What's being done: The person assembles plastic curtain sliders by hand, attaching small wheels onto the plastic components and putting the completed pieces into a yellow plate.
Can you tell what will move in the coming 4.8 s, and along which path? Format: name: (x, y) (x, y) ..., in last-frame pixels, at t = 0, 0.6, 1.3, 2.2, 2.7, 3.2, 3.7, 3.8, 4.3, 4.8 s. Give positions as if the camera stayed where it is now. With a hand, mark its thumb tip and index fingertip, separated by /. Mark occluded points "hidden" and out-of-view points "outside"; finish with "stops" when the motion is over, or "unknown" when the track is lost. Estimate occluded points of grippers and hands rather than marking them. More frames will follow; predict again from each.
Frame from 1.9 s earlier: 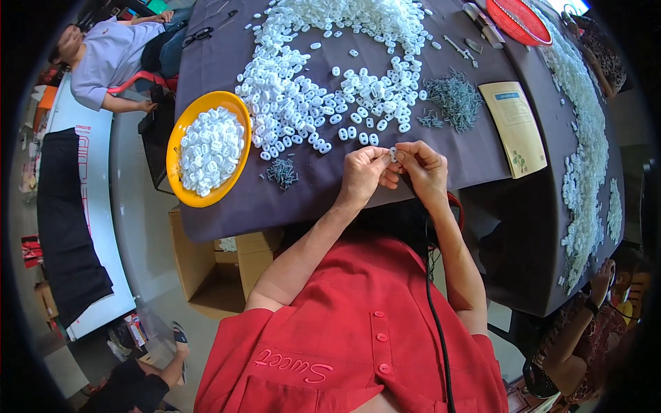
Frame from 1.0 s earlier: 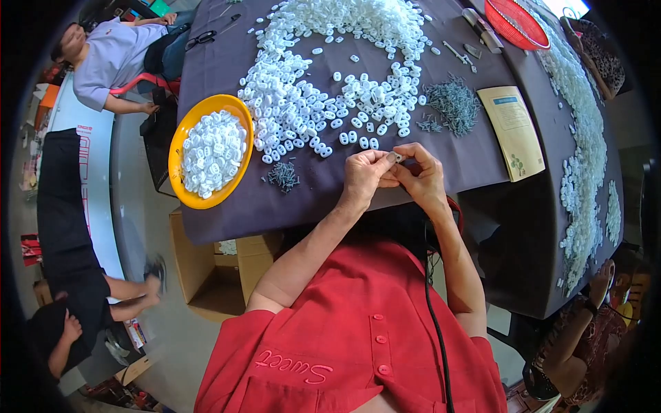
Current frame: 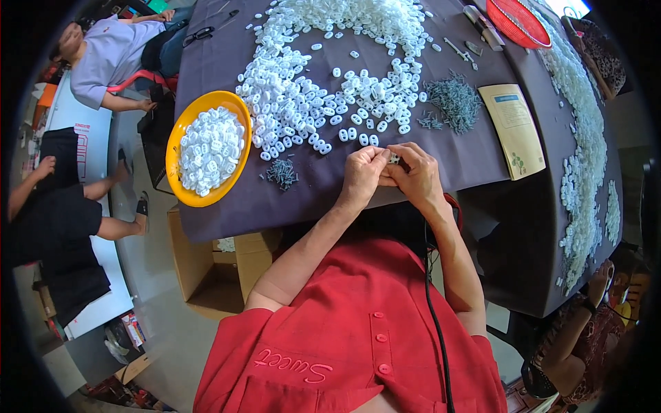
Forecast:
white plastic curtain slider: (393, 158) (395, 158) (395, 160) (392, 159) (382, 159) (248, 149) hidden hidden hidden hidden
left hand: (386, 148)/(393, 154) (387, 151)/(392, 158) (389, 153)/(393, 161) (385, 152)/(391, 160) (374, 152)/(381, 159) (240, 147)/(248, 151) (210, 150)/(208, 156) (240, 137)/(241, 139) (373, 129)/(367, 124) (374, 130)/(370, 126)
right hand: (391, 164)/(392, 149) (392, 165)/(392, 150) (393, 165)/(394, 155) (392, 165)/(393, 151) (407, 161)/(406, 152) (432, 128)/(433, 126) (433, 128)/(435, 125) (431, 129)/(433, 127) stops

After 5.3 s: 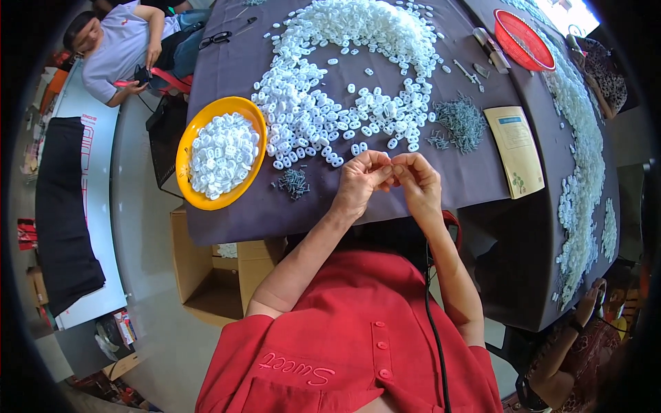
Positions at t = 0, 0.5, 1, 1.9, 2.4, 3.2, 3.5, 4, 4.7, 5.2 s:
white plastic curtain slider: hidden (388, 170) (387, 177) (385, 178) (388, 177) (390, 182) (390, 178) (390, 179) (372, 177) (379, 170)
white oval plastic slider half: (384, 157) (384, 157) (384, 157) (384, 157) (384, 157) (384, 157) (384, 157) (384, 157) (384, 155) (399, 166)
left hand: (390, 165)/(389, 164) (382, 170)/(387, 167) (387, 170)/(390, 169) (383, 171)/(385, 168) (387, 173)/(387, 169) (390, 177)/(391, 174) (388, 173)/(390, 170) (388, 174)/(391, 171) (370, 174)/(370, 170) (381, 168)/(381, 161)
right hand: (396, 166)/(394, 164) (397, 177)/(392, 166) (394, 175)/(393, 165) (401, 178)/(394, 173) (401, 177)/(397, 168) (397, 178)/(397, 171) (399, 177)/(398, 167) (398, 177)/(398, 174) (391, 157)/(390, 149) (404, 171)/(403, 165)

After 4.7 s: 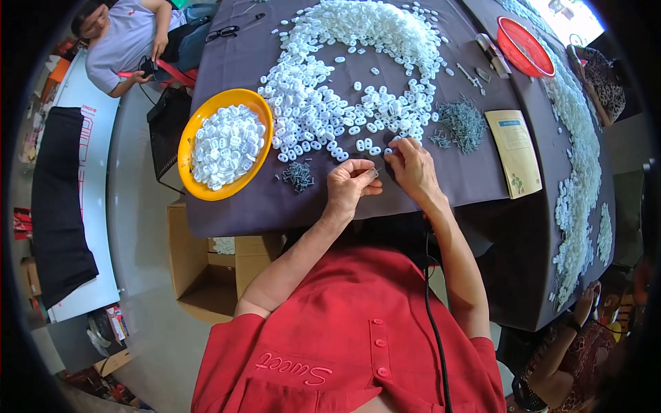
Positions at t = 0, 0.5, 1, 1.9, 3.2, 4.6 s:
white plastic curtain slider: (375, 172) (382, 165) (398, 168) (400, 171) (403, 167) (404, 174)
white oval plastic slider half: (388, 151) (401, 162) (413, 172) (406, 160) (404, 165) (404, 173)
left hand: (373, 169)/(373, 165) (384, 164)/(384, 156) (397, 167)/(397, 163) (398, 167)/(398, 163) (399, 167)/(399, 159) (399, 167)/(399, 166)
right hand: (394, 153)/(394, 145) (407, 167)/(406, 161) (419, 171)/(421, 169) (413, 162)/(411, 157) (404, 176)/(407, 163) (400, 177)/(404, 166)

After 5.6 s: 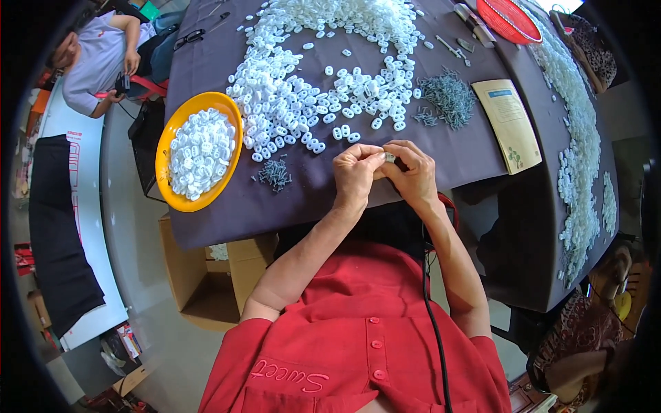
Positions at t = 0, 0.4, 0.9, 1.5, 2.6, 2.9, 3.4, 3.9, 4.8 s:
white plastic curtain slider: (389, 157) (381, 162) (263, 150) hidden hidden hidden hidden hidden hidden
white oval plastic slider half: (389, 157) (381, 162) (263, 150) hidden hidden hidden hidden hidden hidden
left hand: (381, 153)/(382, 151) (374, 156)/(375, 155) (256, 148)/(259, 144) (206, 151)/(205, 149) (359, 108)/(359, 102) (357, 109)/(357, 106) (408, 140)/(410, 139) (414, 141)/(414, 147) (408, 137)/(411, 138)
right hand: (384, 162)/(389, 149) (423, 148)/(423, 140) (443, 127)/(440, 125) (444, 129)/(441, 126) (440, 137)/(440, 128) (439, 137)/(438, 126) (425, 141)/(426, 130) (423, 142)/(425, 133) (419, 138)/(417, 137)

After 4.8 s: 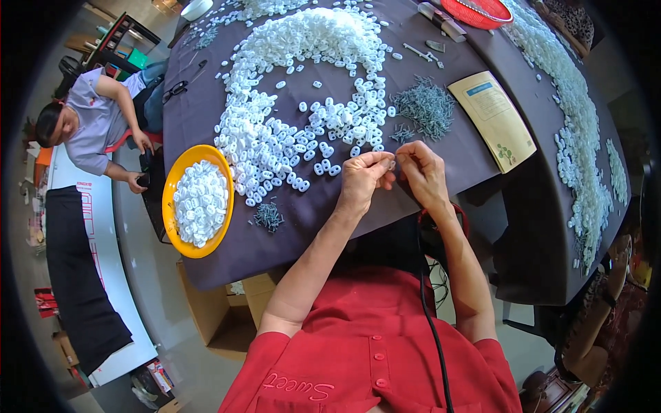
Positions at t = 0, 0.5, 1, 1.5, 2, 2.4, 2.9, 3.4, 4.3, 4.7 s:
white plastic curtain slider: (391, 163) (382, 162) (384, 163) (386, 167) (361, 173) (362, 171) (365, 172) (368, 173) stops
white oval plastic slider half: (378, 148) (378, 148) (378, 148) (378, 148) (376, 149) (376, 153) (376, 161) (372, 165) (370, 171) (371, 173)
left hand: (389, 158)/(394, 158) (382, 162)/(383, 154) (382, 162)/(384, 156) (386, 163)/(386, 160) (361, 172)/(359, 169) (362, 171)/(359, 167) (363, 170)/(363, 167) stops
right hand: (401, 157)/(399, 156) (398, 163)/(396, 163) (396, 165)/(395, 165) (395, 167)/(395, 166) (386, 151)/(383, 146) (383, 155)/(384, 149) (383, 162)/(381, 155) (379, 165)/(375, 159) (369, 180)/(367, 161) (367, 181)/(366, 163)

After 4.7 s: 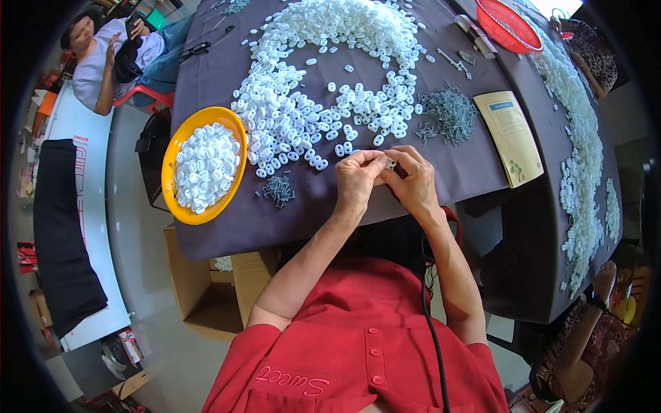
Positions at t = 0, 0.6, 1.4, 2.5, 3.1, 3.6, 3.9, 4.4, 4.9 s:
white plastic curtain slider: hidden hidden hidden hidden hidden (382, 143) (385, 164) (384, 164) (388, 171)
left hand: (384, 156)/(386, 154) (383, 161)/(384, 160) (378, 161)/(379, 162) (206, 153)/(204, 150) (371, 126)/(371, 121) (381, 146)/(381, 145) (385, 166)/(387, 163) stops
right hand: (386, 171)/(388, 153) (386, 171)/(389, 157) (389, 174)/(390, 161) (434, 144)/(438, 145) (434, 150)/(438, 148) (433, 151)/(434, 146) (398, 167)/(395, 164) (397, 166)/(392, 165) (396, 166)/(393, 157)

